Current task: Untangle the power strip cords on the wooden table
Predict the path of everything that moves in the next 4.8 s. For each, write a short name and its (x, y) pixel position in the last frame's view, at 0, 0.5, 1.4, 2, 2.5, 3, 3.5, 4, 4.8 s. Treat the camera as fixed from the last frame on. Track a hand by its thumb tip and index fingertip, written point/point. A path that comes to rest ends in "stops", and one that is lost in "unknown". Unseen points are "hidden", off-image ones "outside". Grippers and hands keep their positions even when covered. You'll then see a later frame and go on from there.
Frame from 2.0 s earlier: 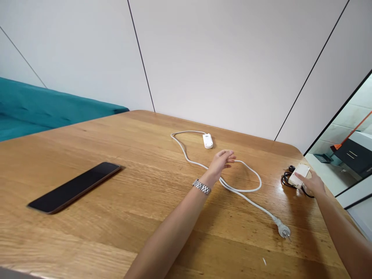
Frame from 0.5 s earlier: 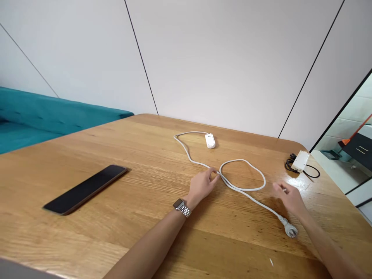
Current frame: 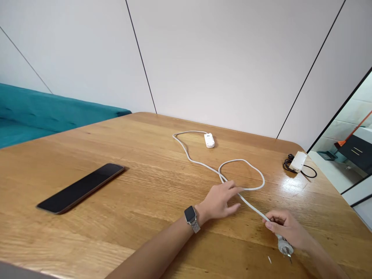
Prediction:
white power strip with grey-white cord: (223, 175) (215, 174) (238, 176) (220, 179) (222, 177) (228, 184) (226, 172) (229, 156) (239, 163)
left hand: (239, 204)/(243, 190) (248, 203)/(246, 202) (209, 129)/(213, 149) (127, 125)/(137, 123) (173, 121)/(181, 133) (203, 128)/(204, 138) (102, 130)/(94, 126) (131, 114)/(155, 130) (232, 136)/(234, 152)
right hand: (265, 222)/(266, 229) (257, 197)/(253, 210) unknown

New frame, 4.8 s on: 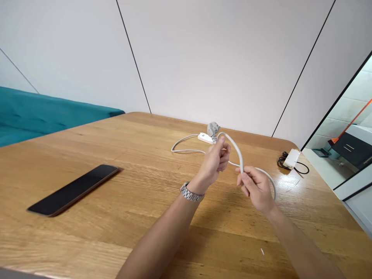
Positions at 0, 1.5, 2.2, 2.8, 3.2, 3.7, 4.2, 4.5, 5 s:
white power strip with grey-white cord: (231, 161) (221, 188) (242, 160) (238, 176) (202, 180) (205, 178) (229, 185) (233, 187) (241, 185)
left hand: (225, 135)/(227, 151) (168, 120)/(175, 136) (238, 155)/(219, 172) (217, 138)/(198, 155) (217, 137)/(199, 151) (223, 138)/(207, 152) (248, 169)/(239, 175) (248, 178)/(245, 183) (239, 173)/(240, 167)
right hand: (243, 174)/(236, 175) (254, 184)/(261, 186) (254, 161)/(258, 171) (254, 171)/(254, 174) (226, 240)/(219, 236) (238, 184)/(237, 196) (240, 174)/(242, 178) (237, 172)/(239, 172) (242, 175)/(248, 183)

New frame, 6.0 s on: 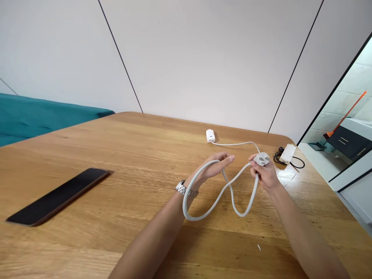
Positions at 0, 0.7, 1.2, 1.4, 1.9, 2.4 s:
white power strip with grey-white cord: (230, 184) (229, 190) (237, 197) (239, 194) (244, 195) (241, 199)
left hand: (235, 157)/(229, 165) (239, 176)/(245, 157) (244, 173)/(244, 160) (238, 168)/(239, 160) (230, 173)/(223, 172) (206, 160)/(210, 164)
right hand: (251, 162)/(250, 161) (230, 185)/(239, 187) (235, 174)/(239, 182) (237, 171)/(243, 181) (238, 167)/(238, 174) (228, 177)/(238, 187)

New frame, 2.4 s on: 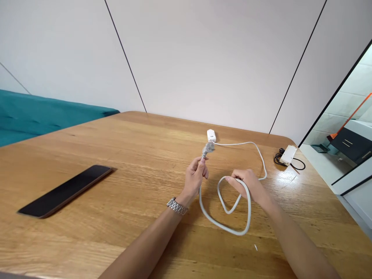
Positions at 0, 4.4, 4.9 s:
white power strip with grey-white cord: (238, 198) (212, 162) (181, 152)
left hand: (205, 160)/(209, 164) (198, 127)/(195, 140) (166, 116)/(161, 133)

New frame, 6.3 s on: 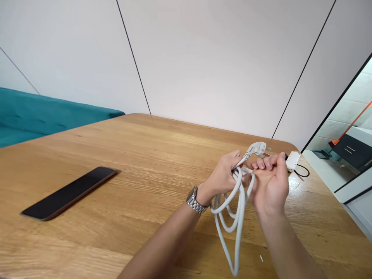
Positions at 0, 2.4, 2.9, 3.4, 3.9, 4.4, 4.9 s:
white power strip with grey-white cord: (239, 194) (247, 185) (238, 185) (241, 183) (244, 183) (242, 183) (249, 182)
left hand: (251, 174)/(251, 173) (236, 178)/(236, 167) (234, 182)/(231, 169) (230, 205)/(232, 187) (230, 205)/(235, 187) (230, 200)/(235, 189) (220, 184)/(223, 186)
right hand: (284, 151)/(273, 169) (239, 174)/(244, 171) (235, 175)/(241, 170) (233, 181)/(244, 164) (249, 180)/(250, 171) (242, 177)/(245, 168) (225, 193)/(232, 175)

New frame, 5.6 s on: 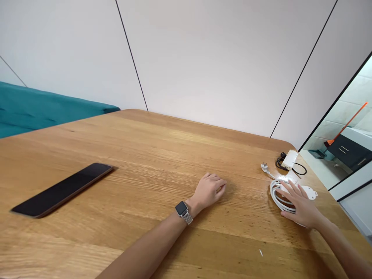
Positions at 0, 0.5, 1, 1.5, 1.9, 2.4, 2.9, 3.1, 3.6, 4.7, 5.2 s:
white power strip with grey-white cord: (289, 194) (298, 197) (298, 197) (298, 197) (298, 197) (298, 197) (298, 197) (297, 196) (291, 194) (257, 191) (266, 193)
white power strip with black cord: (290, 160) (290, 160) (288, 158) (288, 161) (295, 164) (296, 164) (293, 164) (296, 170) (297, 163) (272, 169) (269, 169)
left hand: (224, 185)/(225, 188) (228, 188)/(227, 192) (226, 189)/(227, 192) (227, 188)/(227, 192) (226, 188)/(226, 192) (226, 189)/(226, 193) (229, 188)/(227, 190) (230, 189)/(228, 190) (242, 189)/(242, 185) (249, 141)/(246, 156) (224, 122)/(220, 142)
right hand: (281, 210)/(276, 191) (290, 170)/(295, 168) (285, 164)/(296, 163) (290, 165)/(292, 162) (282, 165)/(285, 161) (285, 167)/(283, 164) (276, 164)/(277, 165) (277, 176)/(276, 176) (274, 160)/(270, 160) (257, 197)/(255, 185) (302, 193)/(295, 192)

